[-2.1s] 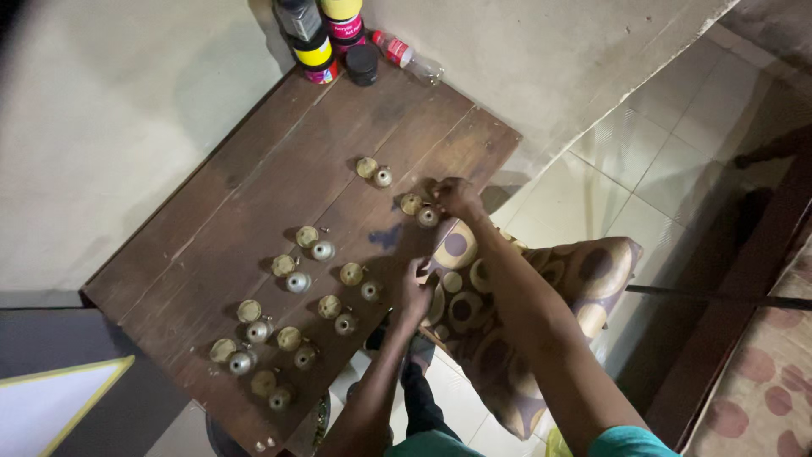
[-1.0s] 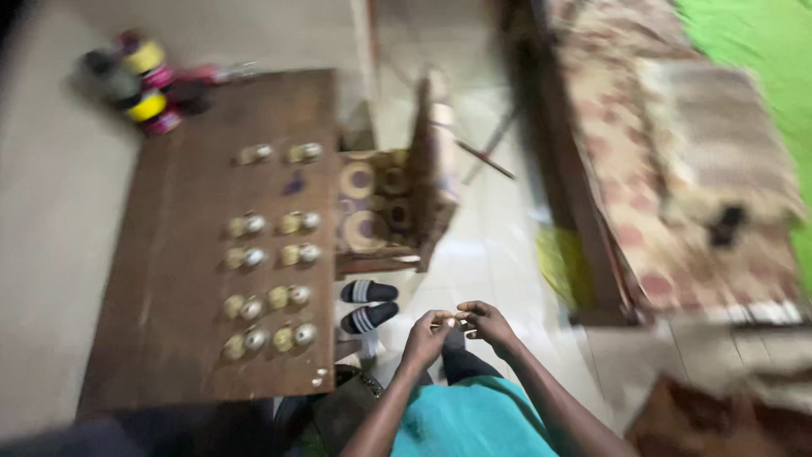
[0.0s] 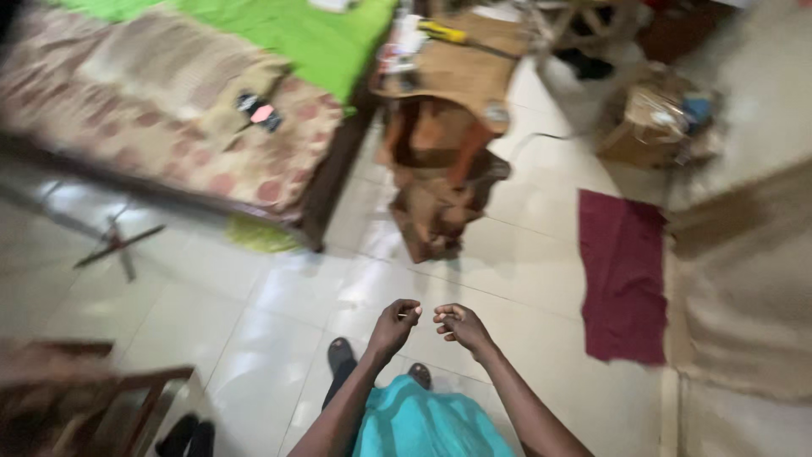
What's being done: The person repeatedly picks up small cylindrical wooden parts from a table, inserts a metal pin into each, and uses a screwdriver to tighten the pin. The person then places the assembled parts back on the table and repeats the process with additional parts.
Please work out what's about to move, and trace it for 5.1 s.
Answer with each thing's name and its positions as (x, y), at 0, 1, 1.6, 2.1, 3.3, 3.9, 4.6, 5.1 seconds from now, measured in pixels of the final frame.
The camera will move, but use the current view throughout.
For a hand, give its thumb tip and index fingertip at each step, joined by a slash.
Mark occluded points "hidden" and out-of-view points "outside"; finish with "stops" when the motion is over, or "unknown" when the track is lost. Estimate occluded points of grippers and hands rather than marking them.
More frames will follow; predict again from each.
yellow and black screwdriver: (459, 38) (459, 38) (459, 38) (403, 60) outside outside outside outside
left hand: (419, 310)/(417, 307) (537, 132)/(528, 136) (504, 71)/(491, 76) (461, 58)/(448, 62) outside outside outside outside
right hand: (443, 316)/(437, 313) (555, 125)/(543, 132) (510, 41)/(499, 53) (419, 59)/(422, 41) outside outside outside outside

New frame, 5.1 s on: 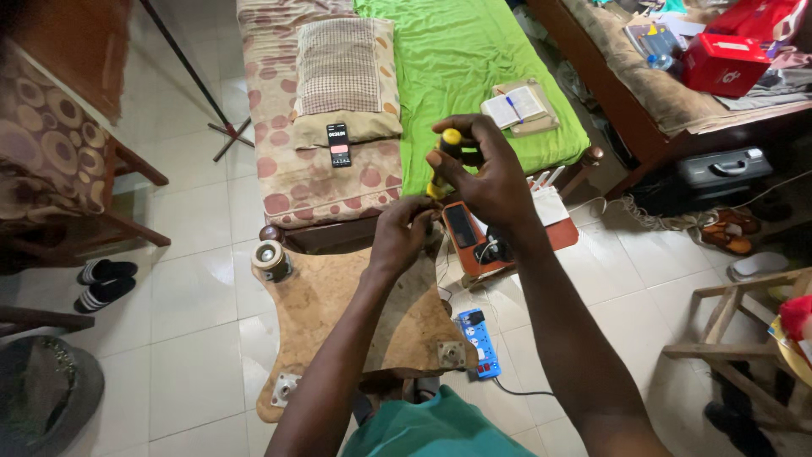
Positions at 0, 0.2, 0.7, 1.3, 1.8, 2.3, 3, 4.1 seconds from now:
right hand: (429, 160)/(438, 131) (428, 157)/(441, 124) (433, 155)/(429, 129) (421, 161)/(435, 132) (421, 158)/(428, 127) (418, 167)/(433, 128) (410, 171)/(422, 133) (422, 190)/(417, 126)

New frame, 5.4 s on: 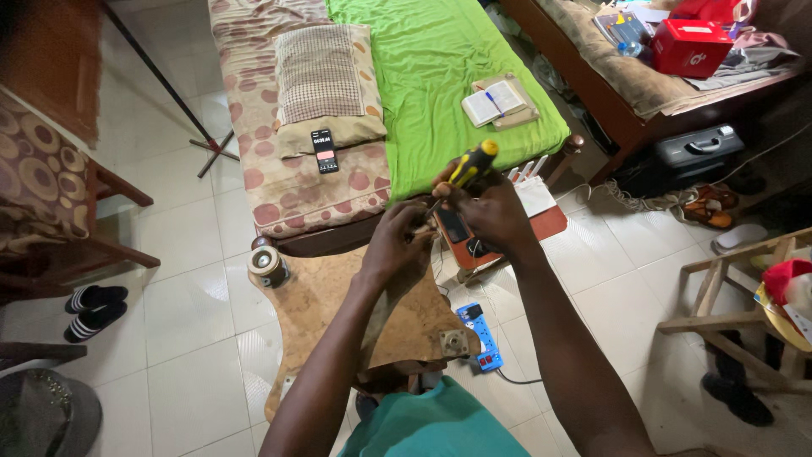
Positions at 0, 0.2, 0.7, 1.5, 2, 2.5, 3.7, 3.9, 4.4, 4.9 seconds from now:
yellow and black screwdriver: (462, 176) (486, 178) (509, 191) (381, 239) (349, 250) (347, 263) (351, 282) stops
cylindrical metal furniture foot: (422, 228) (421, 224) (416, 226) (419, 216) (419, 216) (419, 216) (389, 251) (356, 296) outside outside
left hand: (431, 236)/(427, 211) (430, 235)/(424, 207) (430, 235)/(420, 206) (342, 281)/(342, 267) (363, 285)/(347, 265) (367, 281)/(350, 277) (378, 269)/(379, 259) (344, 312)/(351, 297) outside outside
right hand: (441, 186)/(442, 177) (474, 182)/(470, 178) (522, 183)/(509, 181) (369, 233)/(372, 236) (332, 257)/(360, 250) (343, 252)/(370, 260) (398, 241)/(395, 232) (358, 284)/(352, 273) outside outside

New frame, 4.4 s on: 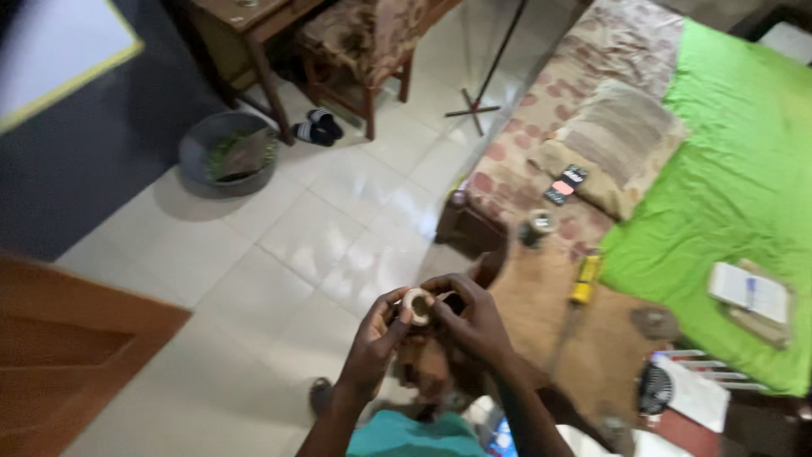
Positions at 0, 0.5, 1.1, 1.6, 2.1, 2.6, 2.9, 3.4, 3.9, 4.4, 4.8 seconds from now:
cylindrical metal furniture foot: (419, 306) (278, 283) (300, 165) (306, 79) (300, 13) outside outside outside outside outside outside
left hand: (406, 309)/(413, 291) (269, 286)/(288, 273) (294, 167)/(306, 169) (309, 84)/(310, 88) (304, 16)/outside outside outside outside outside outside outside
right hand: (432, 304)/(427, 287) (288, 278)/(289, 271) (315, 147)/(317, 150) (324, 77)/(323, 88) (320, 28)/(310, 31) outside outside outside outside outside outside

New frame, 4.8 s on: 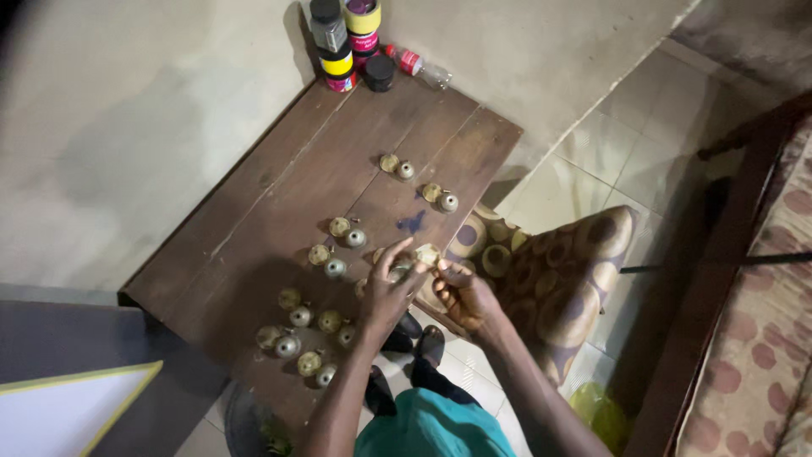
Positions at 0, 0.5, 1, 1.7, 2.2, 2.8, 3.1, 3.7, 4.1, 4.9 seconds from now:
cylindrical metal furniture foot: (400, 273) hidden hidden (386, 180) (393, 195) (380, 185) stops
round tan foot cap: (428, 255) (389, 195) (376, 187) hidden hidden (364, 174) stops
small metal screw: hidden hidden (436, 276) (448, 270) (455, 275) (417, 213) (380, 178) (383, 173) hidden hidden
left hand: (420, 269)/(408, 245) (386, 203)/(381, 191) (372, 181)/(364, 183) (398, 192)/(378, 176) (389, 218)/(398, 192) (388, 210)/(376, 201) (388, 244)/(383, 237) (380, 269)/(385, 256) (461, 327)/(469, 300) outside
right hand: (444, 266)/(438, 265) (433, 253)/(428, 249) (438, 274)/(435, 275) (444, 273)/(445, 274) (452, 277)/(451, 277) (423, 206)/(426, 207) (383, 175)/(379, 175) (391, 171)/(394, 178) (484, 309)/(449, 291) outside

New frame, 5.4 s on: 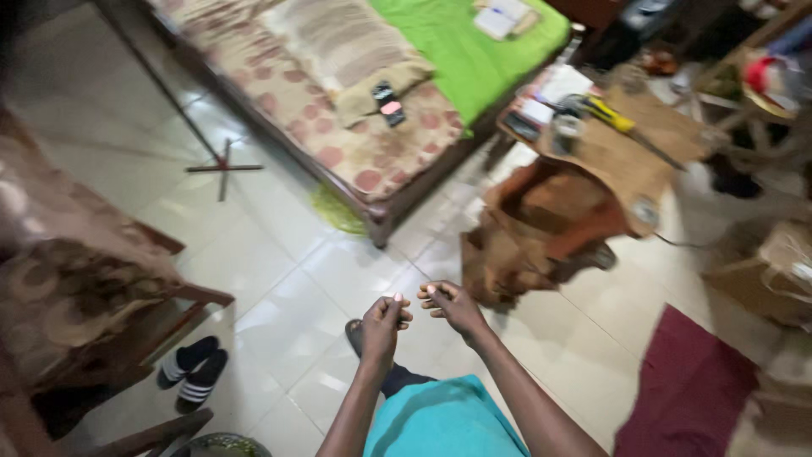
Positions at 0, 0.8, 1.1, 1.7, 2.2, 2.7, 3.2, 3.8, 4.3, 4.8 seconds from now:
left hand: (400, 294)/(408, 302) (555, 143)/(549, 114) (559, 124)/(553, 100) (640, 154)/(628, 134) (687, 141)/(682, 125) (723, 99)/(713, 86) (681, 155)/(667, 151) (589, 350)/(571, 338) (463, 455)/(439, 440) (340, 384)/(328, 379)
right hand: (432, 287)/(424, 286) (614, 186)/(599, 184) (651, 128)/(639, 127) (687, 93)/(692, 76) (669, 79)/(673, 74) (628, 104)/(622, 77) (678, 119)/(670, 110) (604, 332)/(588, 334) (479, 391)/(473, 394) (339, 352)/(344, 358)

